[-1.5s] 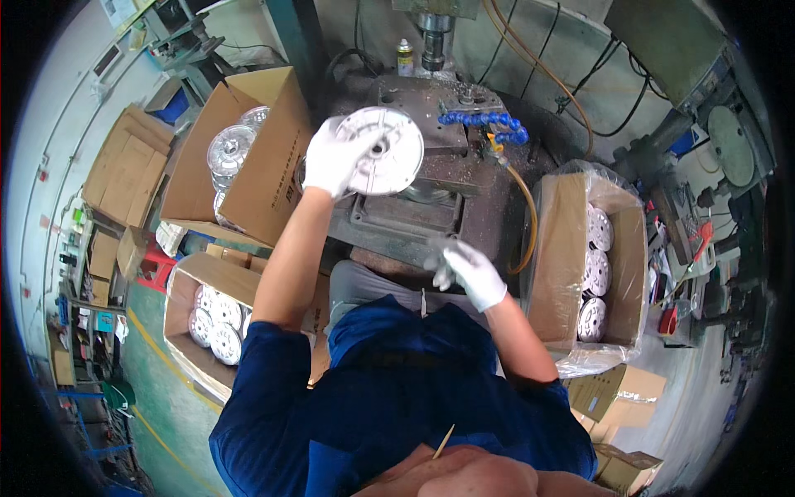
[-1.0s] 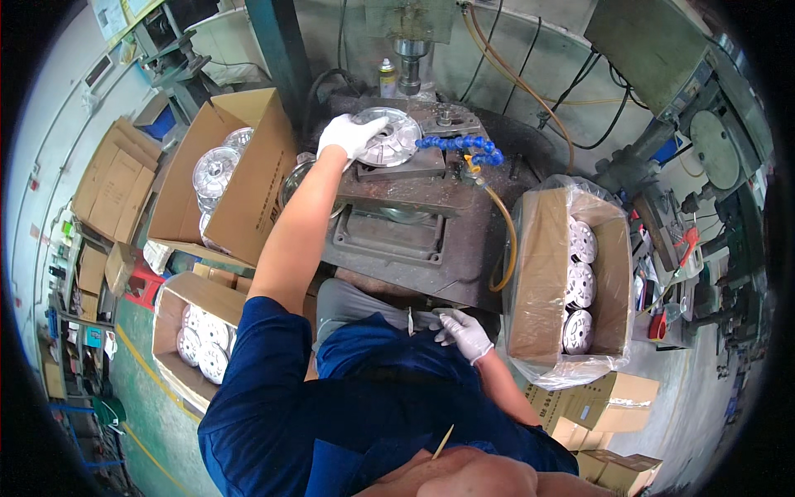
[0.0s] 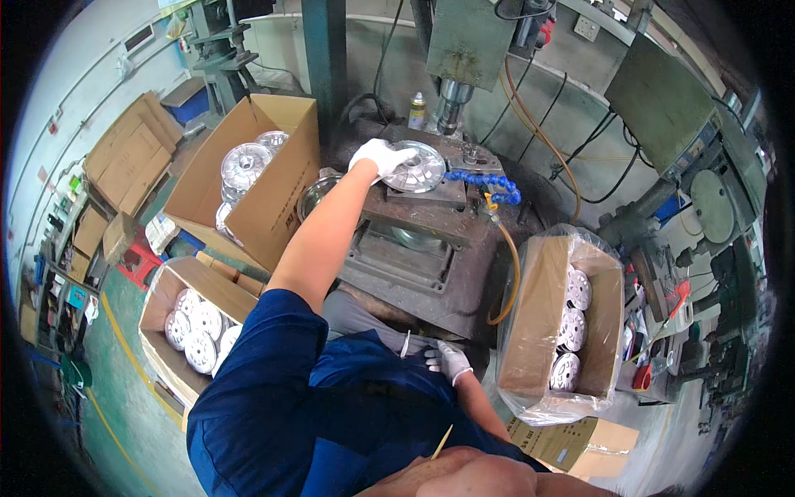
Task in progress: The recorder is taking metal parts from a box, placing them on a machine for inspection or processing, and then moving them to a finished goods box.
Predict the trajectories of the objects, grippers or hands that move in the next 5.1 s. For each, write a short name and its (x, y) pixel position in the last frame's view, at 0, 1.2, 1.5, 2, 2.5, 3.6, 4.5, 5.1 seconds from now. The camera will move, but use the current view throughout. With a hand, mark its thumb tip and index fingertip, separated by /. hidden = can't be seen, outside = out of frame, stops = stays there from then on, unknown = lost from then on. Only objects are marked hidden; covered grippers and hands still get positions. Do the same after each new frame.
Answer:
round silver metal disc: (412, 166) (412, 168) (411, 168) (408, 165) (309, 293) (547, 375) hidden hidden
round silver metal disc: hidden hidden hidden hidden hidden hidden (183, 357) (202, 335)
left hand: (414, 155)/(389, 157) (410, 155)/(385, 153) (410, 156)/(386, 154) (408, 143)/(382, 144) (318, 283)/(334, 291) (309, 278)/(312, 287) (180, 355)/(183, 355) (187, 346)/(195, 342)
right hand: (439, 342)/(430, 343) (445, 341)/(431, 345) (446, 341)/(432, 345) (448, 341)/(434, 344) (412, 342)/(416, 316) (554, 367)/(560, 368) (561, 307)/(561, 316) (519, 331)/(521, 322)

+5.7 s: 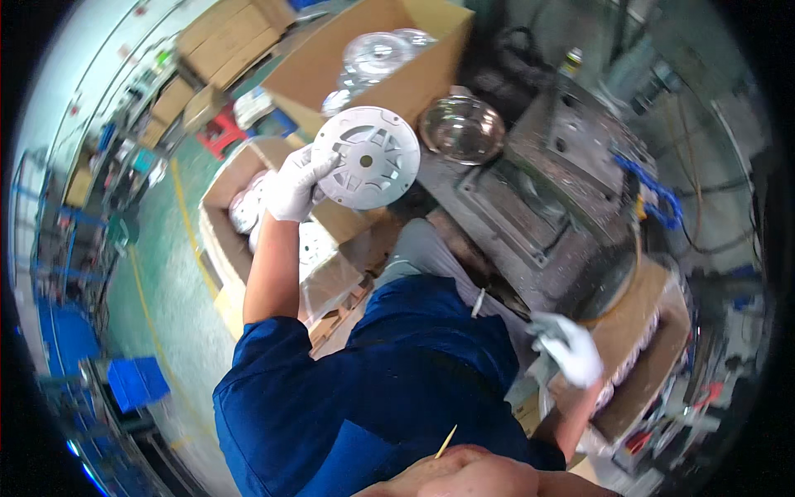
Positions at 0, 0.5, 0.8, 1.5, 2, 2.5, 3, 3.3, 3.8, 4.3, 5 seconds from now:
round silver metal disc: (366, 158) (521, 284) (548, 245) (564, 126) (570, 127) (565, 123) (565, 126) (568, 128) (568, 127) (566, 127) (568, 120)
left hand: (329, 157)/(339, 149) (496, 266)/(530, 237) (534, 244)/(530, 180) (575, 116)/(547, 96) (583, 118)/(544, 101) (574, 113)/(545, 96) (572, 114)/(545, 98) (572, 113)/(545, 100) (577, 116)/(545, 99) (575, 115)/(544, 98) (569, 83)/(544, 77)
right hand: (542, 341)/(537, 317) (553, 273)/(530, 260) (573, 267)/(590, 241) (518, 323)/(513, 311) (518, 320)/(514, 312) (502, 323)/(501, 316) (517, 315)/(501, 311) (516, 315)/(499, 310) (517, 317)/(502, 311) stops

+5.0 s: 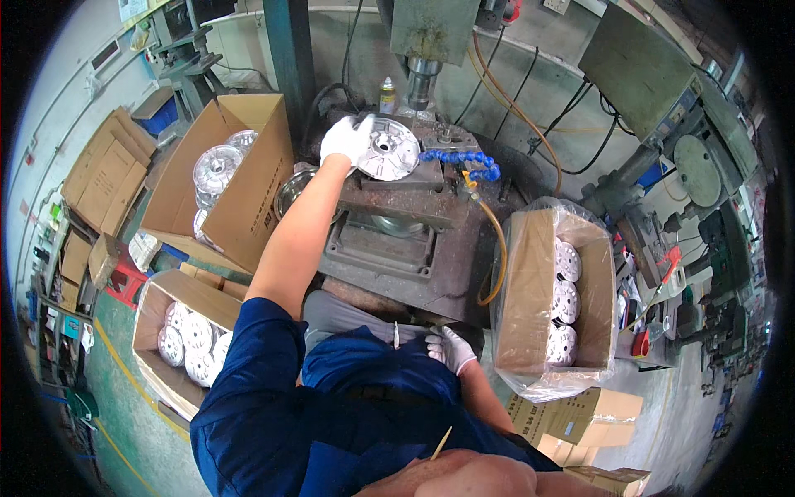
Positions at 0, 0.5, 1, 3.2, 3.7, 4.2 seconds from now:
round silver metal disc: (385, 149) (265, 265) (461, 296) hidden hidden hidden
round silver metal disc: hidden hidden hidden (245, 356) (235, 357) (268, 282)
left hand: (370, 119)/(352, 124) (299, 258)/(314, 268) (397, 288)/(405, 310) (208, 347)/(203, 342) (226, 356)/(219, 351) (256, 293)/(255, 281)
right hand: (446, 327)/(431, 330) (418, 340)/(416, 331) (531, 309)/(529, 300) (484, 302)/(476, 293) (473, 306)/(466, 296) (400, 296)/(374, 311)

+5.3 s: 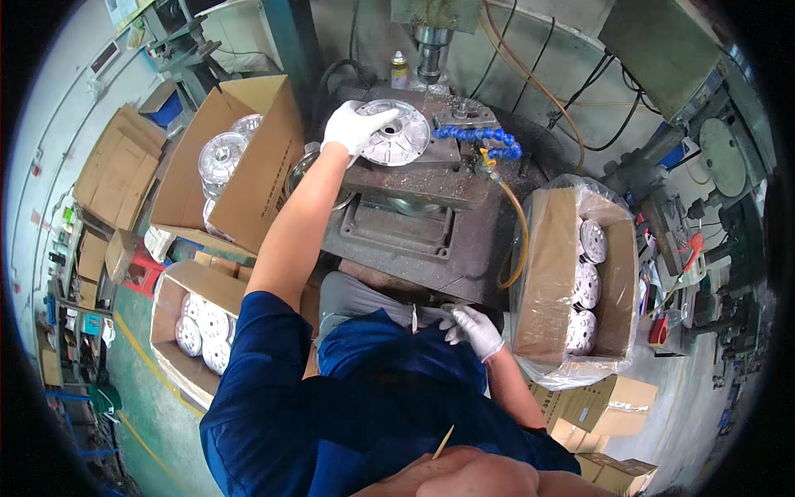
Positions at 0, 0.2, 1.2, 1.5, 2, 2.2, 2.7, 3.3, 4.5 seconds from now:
round silver metal disc: (393, 132) (398, 128) (397, 129) (399, 129) (399, 129) (401, 130) (400, 130) (399, 130) (317, 274)
left hand: (391, 117)/(372, 112) (396, 111)/(369, 106) (399, 115)/(379, 119) (402, 114)/(376, 119) (394, 118)/(380, 118) (397, 118)/(380, 118) (395, 117)/(376, 120) (397, 117)/(374, 119) (312, 255)/(323, 255)
right hand: (455, 312)/(446, 309) (456, 317)/(448, 315) (448, 314)/(444, 313) (461, 303)/(445, 308) (458, 305)/(443, 310) (457, 305)/(442, 311) (459, 306)/(445, 311) (460, 305)/(445, 310) (435, 322)/(432, 303)

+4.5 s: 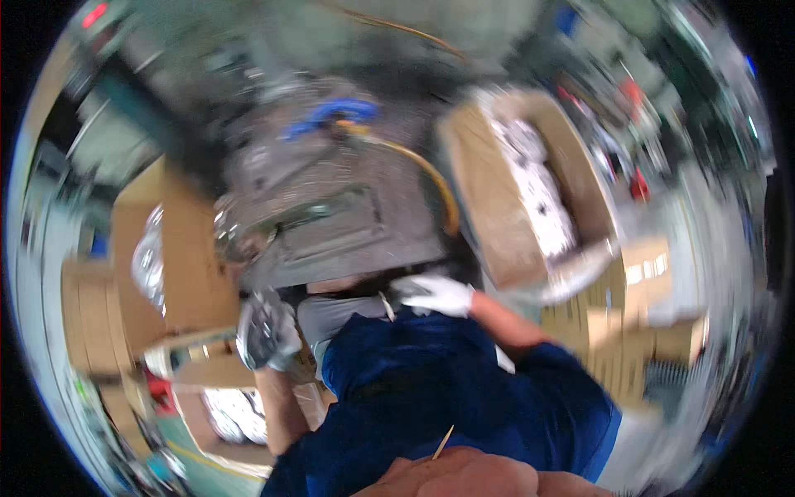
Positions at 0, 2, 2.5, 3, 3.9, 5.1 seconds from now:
round silver metal disc: (261, 329) hidden hidden hidden (546, 188) (546, 188)
round silver metal disc: hidden (243, 399) (250, 387) (191, 401) (333, 258) (280, 147)
left hand: (262, 307)/(271, 300) (268, 424)/(261, 421) (238, 399)/(249, 394) (193, 420)/(193, 413) (323, 246)/(299, 220) (266, 141)/(248, 154)
right hand: (406, 303)/(397, 286) (436, 264)/(432, 255) (430, 272)/(430, 259) (422, 279)/(416, 273) (367, 260)/(354, 245) (419, 285)/(412, 282)

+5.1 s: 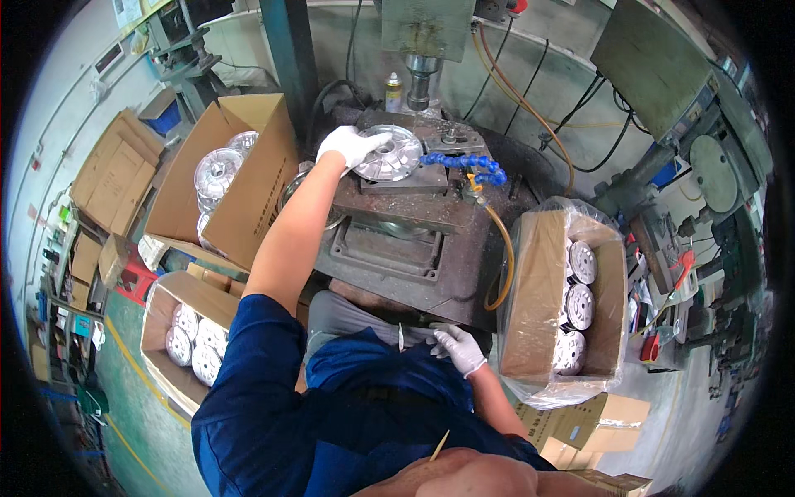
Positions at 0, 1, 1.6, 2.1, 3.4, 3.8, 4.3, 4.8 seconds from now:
round silver metal disc: (388, 154) (391, 151) (393, 154) hidden (268, 240) (385, 342) (578, 333) (568, 353)
right hand: (438, 333)/(432, 328) (450, 326)/(437, 330) (452, 327)/(438, 331) (452, 327)/(439, 330) (433, 343)/(430, 337) (432, 347)/(430, 326) (589, 328)/(593, 323) (568, 337)/(572, 328)

